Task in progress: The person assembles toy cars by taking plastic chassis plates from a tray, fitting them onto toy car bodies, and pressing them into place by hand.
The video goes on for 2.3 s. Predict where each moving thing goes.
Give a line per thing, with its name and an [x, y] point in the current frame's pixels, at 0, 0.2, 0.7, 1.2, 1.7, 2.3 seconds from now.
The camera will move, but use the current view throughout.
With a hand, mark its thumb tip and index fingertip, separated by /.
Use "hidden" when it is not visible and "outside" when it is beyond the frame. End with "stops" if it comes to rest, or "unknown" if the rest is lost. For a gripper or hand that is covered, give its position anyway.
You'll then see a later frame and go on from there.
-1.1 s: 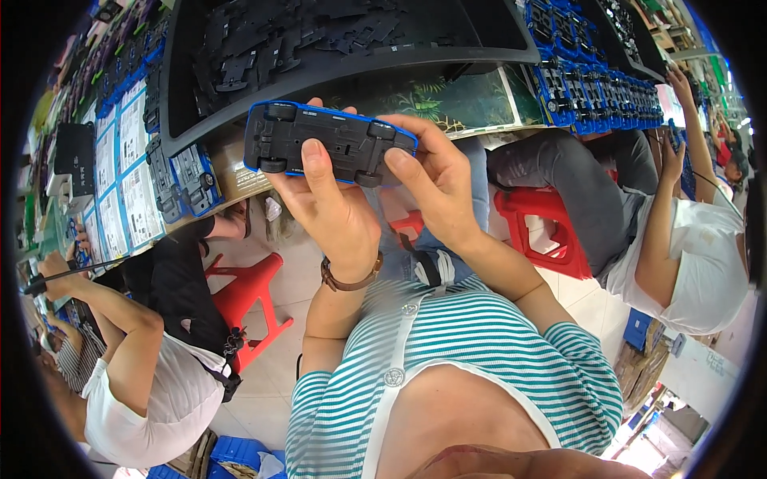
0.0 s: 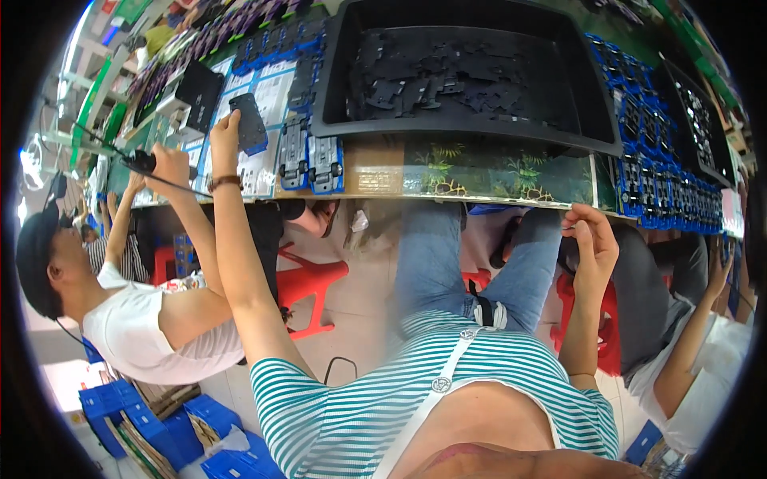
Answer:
blue toy car with black chassis plate: [248, 123] [250, 120] [257, 111] [267, 96] hidden hidden
blue toy car body with black interior: [629, 187] [632, 187] [635, 187] [533, 219] [462, 206] [447, 196]
left hand: [237, 107]/[238, 110] [262, 84]/[263, 78] [350, 84]/[384, 75] [481, 207]/[521, 199] [396, 195]/[450, 175] [384, 189]/[437, 168]
right hand: [580, 226]/[577, 208] [590, 228]/[587, 216] [622, 226]/[630, 224] [546, 285]/[556, 270] [496, 81]/[488, 56] [499, 53]/[492, 40]

